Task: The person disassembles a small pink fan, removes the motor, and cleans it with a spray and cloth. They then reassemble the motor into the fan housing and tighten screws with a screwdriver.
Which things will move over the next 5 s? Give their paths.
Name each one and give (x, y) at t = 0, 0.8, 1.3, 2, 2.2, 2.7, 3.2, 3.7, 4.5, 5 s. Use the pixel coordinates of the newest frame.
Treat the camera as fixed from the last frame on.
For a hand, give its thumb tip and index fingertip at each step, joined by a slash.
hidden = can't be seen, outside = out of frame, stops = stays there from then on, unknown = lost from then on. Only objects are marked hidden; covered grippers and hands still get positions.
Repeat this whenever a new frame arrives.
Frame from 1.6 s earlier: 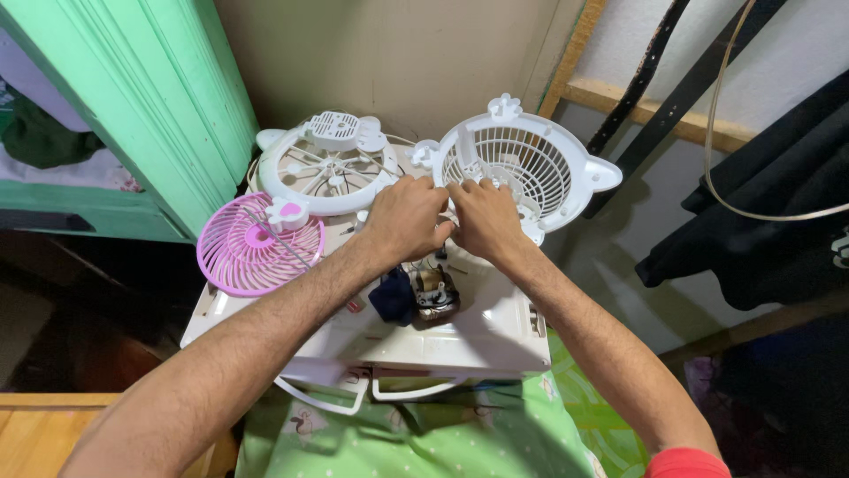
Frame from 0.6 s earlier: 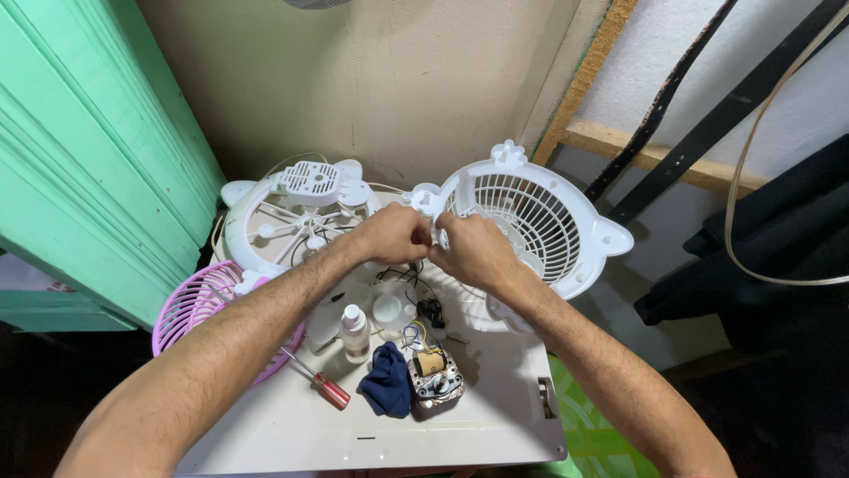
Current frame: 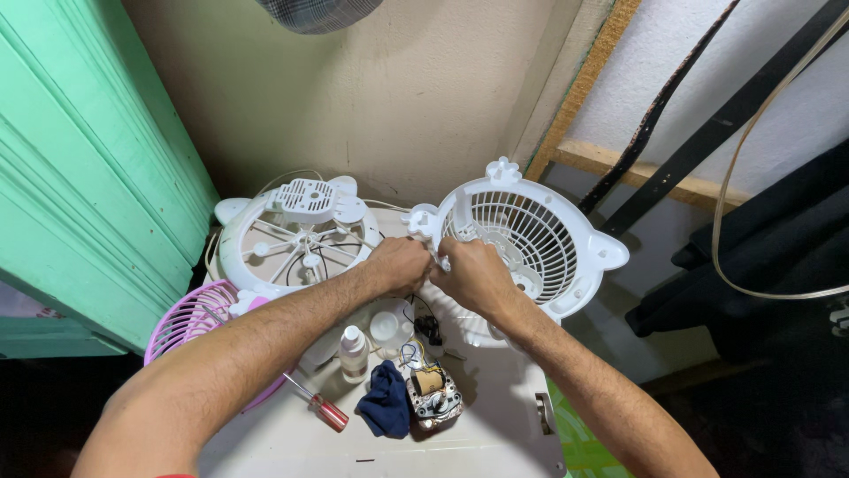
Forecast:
dark blue cloth: (385, 401) (385, 401) (385, 401) (385, 401) (385, 401) (385, 401) (381, 407) (378, 404) (319, 412) (322, 390)
small metal pin: hidden hidden (417, 260) (450, 267) (454, 287) (440, 373) (373, 415) (350, 429) (303, 408) (275, 396)
left hand: (418, 275)/(412, 273) (413, 284)/(412, 277) (410, 266)/(414, 256) (446, 273)/(450, 260) (452, 297)/(457, 282) (433, 393)/(432, 376) (358, 432)/(358, 414) (340, 443)/(346, 422) (274, 457)/(279, 440) (246, 402)/(254, 409)
right hand: (433, 272)/(442, 257) (429, 276)/(439, 259) (424, 279)/(439, 258) (449, 282)/(445, 261) (455, 299)/(453, 280) (445, 377)/(445, 354) (396, 441)/(396, 387) (396, 429)/(392, 411) (323, 420)/(315, 408) (326, 410)/(343, 381)

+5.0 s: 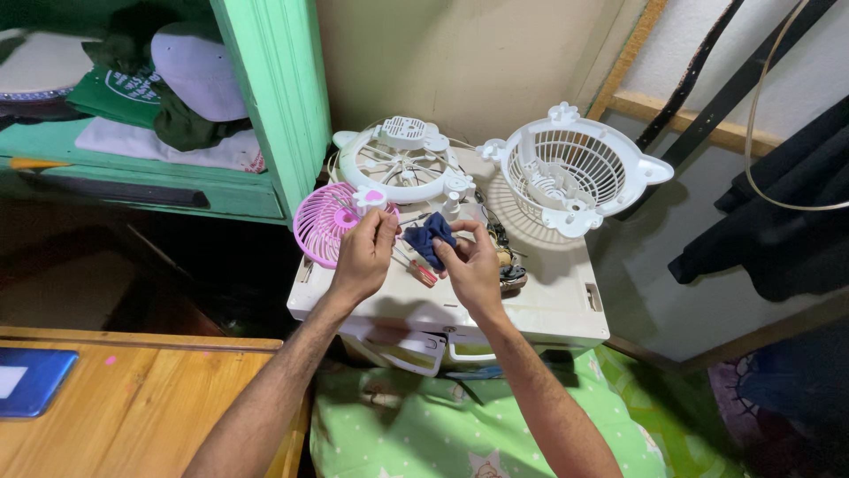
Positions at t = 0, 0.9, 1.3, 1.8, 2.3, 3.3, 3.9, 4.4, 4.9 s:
dark blue cloth: (430, 239) (424, 247) (423, 245) (423, 243) (411, 240) (379, 272) stops
long red-handled screwdriver: (399, 254) (399, 254) (399, 254) (399, 254) hidden hidden hidden (428, 221) (515, 205)
small metal pin: (410, 222) hidden hidden hidden hidden (382, 241) (397, 240) (439, 251) (507, 279)
left hand: (394, 220)/(394, 231) (417, 246)/(408, 252) (412, 242)/(406, 251) (412, 243)/(407, 241) (402, 239)/(395, 244) (367, 219)/(365, 222) (394, 244)/(386, 241) (432, 262)/(427, 251) (498, 283)/(497, 272)
right hand: (438, 243)/(448, 229) (433, 246)/(423, 250) (431, 248)/(422, 245) (432, 241)/(423, 248) (415, 253)/(416, 231) (387, 258)/(387, 251) (406, 258)/(408, 251) (460, 257)/(461, 245) (524, 255)/(521, 252)

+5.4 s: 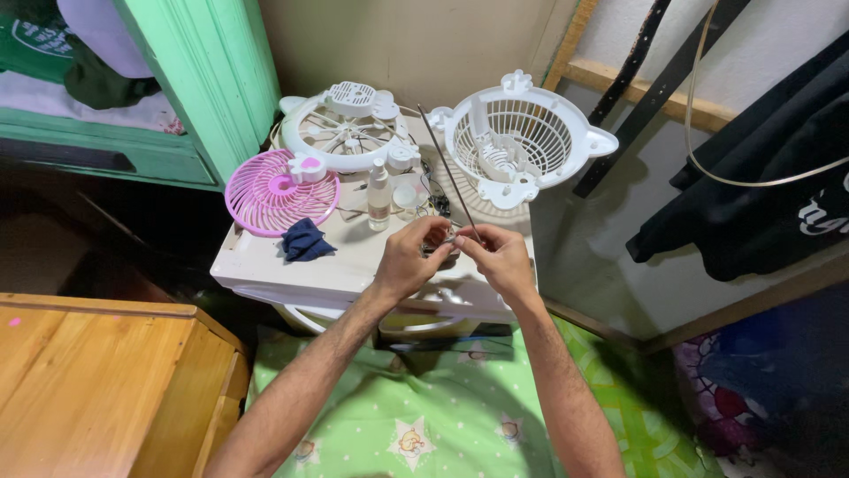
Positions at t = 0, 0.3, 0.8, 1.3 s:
long red-handled screwdriver: (455, 189) (452, 190) (440, 194) (435, 195)
left hand: (450, 247)/(446, 224) (455, 254)/(435, 202) stops

